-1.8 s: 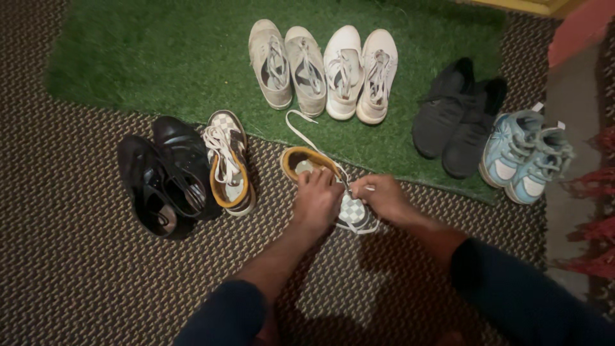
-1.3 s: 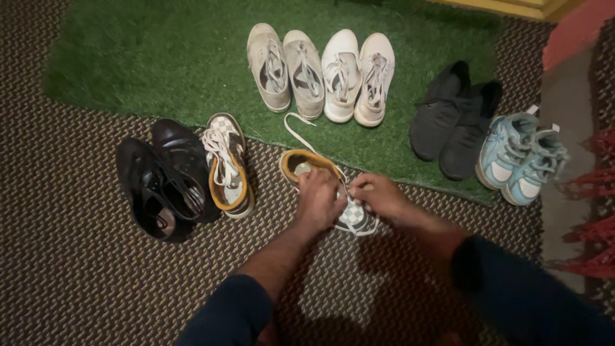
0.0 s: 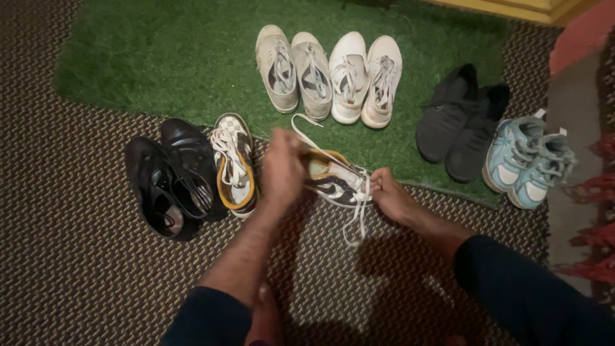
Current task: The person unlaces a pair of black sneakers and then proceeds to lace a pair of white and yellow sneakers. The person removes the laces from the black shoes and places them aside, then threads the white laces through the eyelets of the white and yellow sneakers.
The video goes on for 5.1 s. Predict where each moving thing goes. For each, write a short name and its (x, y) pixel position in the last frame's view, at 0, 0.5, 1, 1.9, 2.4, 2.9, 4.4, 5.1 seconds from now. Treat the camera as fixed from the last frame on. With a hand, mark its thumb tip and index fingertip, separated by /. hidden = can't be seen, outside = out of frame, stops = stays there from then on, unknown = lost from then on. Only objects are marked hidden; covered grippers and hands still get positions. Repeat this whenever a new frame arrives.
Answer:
checkered sneaker with yellow collar: (336, 180) (326, 176) (327, 174) (334, 186) (329, 191) (329, 192) (322, 194) (323, 201)
white shoelace: (346, 175) (264, 130) (326, 150) (326, 150) (329, 162) (333, 164) (330, 186) (339, 184)
left hand: (290, 141)/(291, 140) (34, 29)/(38, 21) (337, 182)/(335, 173) (328, 207)/(341, 199) (320, 206)/(330, 202) (318, 208)/(325, 201) (331, 222)/(337, 204) (339, 202)/(342, 195)
right hand: (368, 189)/(372, 181) (371, 196)/(368, 177) (359, 183)/(367, 176) (370, 160)/(371, 158) (326, 178)/(335, 161) (359, 174)/(369, 191) (359, 194)/(350, 195) (346, 171)/(338, 170)

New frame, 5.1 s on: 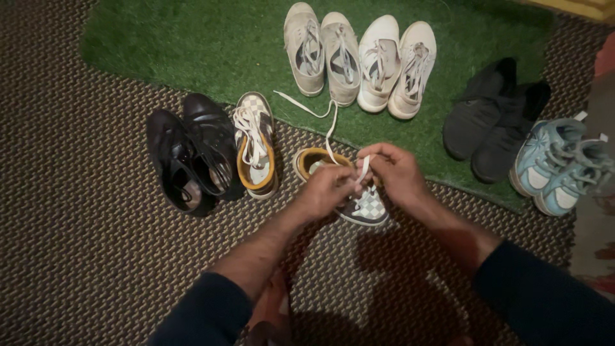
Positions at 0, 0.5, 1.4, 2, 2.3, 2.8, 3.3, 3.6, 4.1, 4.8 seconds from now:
checkered sneaker with yellow collar: (342, 187) (342, 188) (342, 185) (340, 175) stops
white shoelace: (361, 171) (350, 176) (356, 184) (360, 173) (361, 174) (362, 173) (362, 173) (361, 174) (361, 171) (358, 180)
left hand: (359, 189)/(362, 183) (358, 199)/(361, 189) (344, 200)/(349, 195) (353, 189)/(353, 185) (352, 190)/(353, 184) (350, 193)/(352, 183) (354, 194)/(350, 184) (352, 191)/(350, 183) (357, 192)/(354, 186) (352, 197)/(350, 191)
right hand: (368, 158)/(360, 157) (359, 196)/(354, 193) (363, 209)/(363, 204) (369, 192)/(367, 185) (368, 193)/(369, 190) (367, 194)/(366, 189) (364, 199)/(370, 198) (362, 197)/(367, 195) (361, 192)/(369, 188) (356, 190)/(358, 194)

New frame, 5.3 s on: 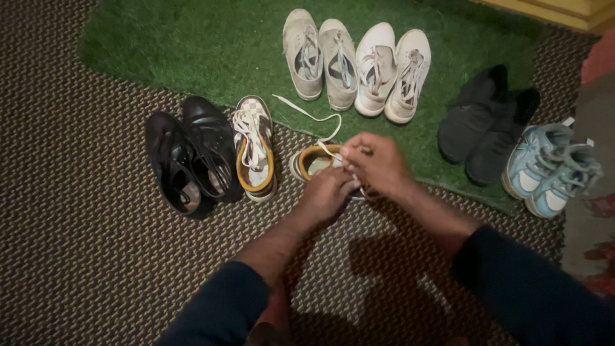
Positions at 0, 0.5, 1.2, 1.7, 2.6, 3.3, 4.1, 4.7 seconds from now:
white shoelace: (342, 161) (354, 166) (354, 166) (349, 154) (342, 154) (339, 158) (342, 140) (336, 141)
left hand: (357, 184)/(357, 179) (350, 181)/(347, 183) (336, 163)/(339, 167) (290, 102)/(298, 113) (322, 123)/(316, 98) (332, 185)/(342, 177) (333, 192)/(325, 183) (323, 155)/(321, 138)
right hand: (347, 149)/(346, 155) (356, 194)/(360, 193) (368, 190)/(373, 169) (361, 200)/(380, 146) (358, 179)/(368, 171) (369, 182)/(370, 182) (427, 122)/(424, 123) (368, 130)/(375, 115)

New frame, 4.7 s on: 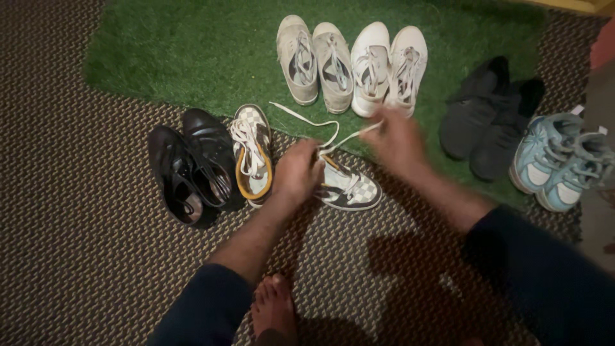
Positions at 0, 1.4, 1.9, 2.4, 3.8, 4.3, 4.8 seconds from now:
checkered sneaker with yellow collar: (333, 184) (328, 183) (348, 165) (462, 182) (547, 163) (528, 183) (572, 192)
white shoelace: (334, 147) (388, 134) (431, 119) (601, 177) outside outside outside
left hand: (322, 162)/(319, 145) (326, 147)/(320, 141) (336, 173)/(347, 162) (436, 164)/(443, 151) (570, 174)/(542, 153) (582, 191)/(553, 170) (612, 201)/(579, 189)
right hand: (366, 134)/(372, 118) outside (504, 5)/(497, 13) outside outside outside outside

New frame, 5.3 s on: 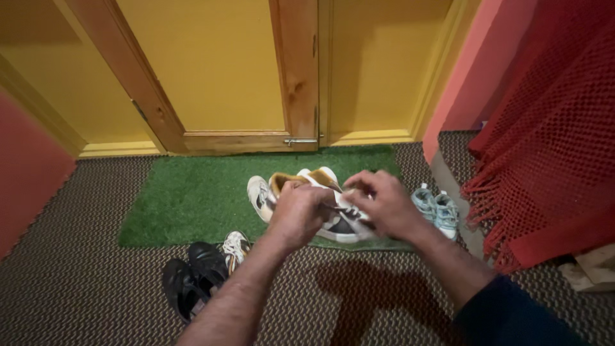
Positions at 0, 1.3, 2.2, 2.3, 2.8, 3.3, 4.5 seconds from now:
checkered sneaker with yellow collar: (327, 208) (338, 292) (334, 250) (331, 246) (343, 217) (355, 186) (301, 184)
white shoelace: (348, 205) (410, 216) (340, 243) (337, 241) (341, 217) (354, 176) (358, 197)
left hand: (333, 211)/(334, 209) (333, 277)/(342, 277) (316, 233)/(319, 236) (317, 227)/(317, 230) (316, 185)/(311, 186) (331, 198)/(323, 191) (278, 168)/(277, 165)
right hand: (349, 194)/(350, 187) (516, 128)/(517, 127) (372, 228)/(349, 213) (365, 236)/(346, 221) (352, 209)/(360, 210) (353, 184)/(350, 190) (389, 168)/(383, 206)

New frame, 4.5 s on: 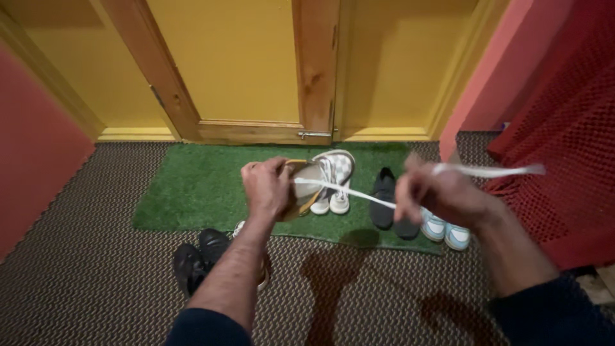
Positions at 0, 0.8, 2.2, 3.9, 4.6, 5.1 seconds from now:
checkered sneaker with yellow collar: (312, 183) (343, 197) (348, 211) (321, 203) (336, 193) (336, 196)
white shoelace: (370, 198) (360, 186) (361, 217) hidden (350, 198) (352, 197)
left hand: (291, 166)/(289, 163) (331, 180)/(331, 177) (331, 183)/(340, 175) (324, 187)/(320, 193) (339, 174)/(342, 183) (343, 176)/(346, 185)
right hand: (404, 171)/(395, 209) (334, 213)/(338, 200) (385, 174)/(384, 182) unknown

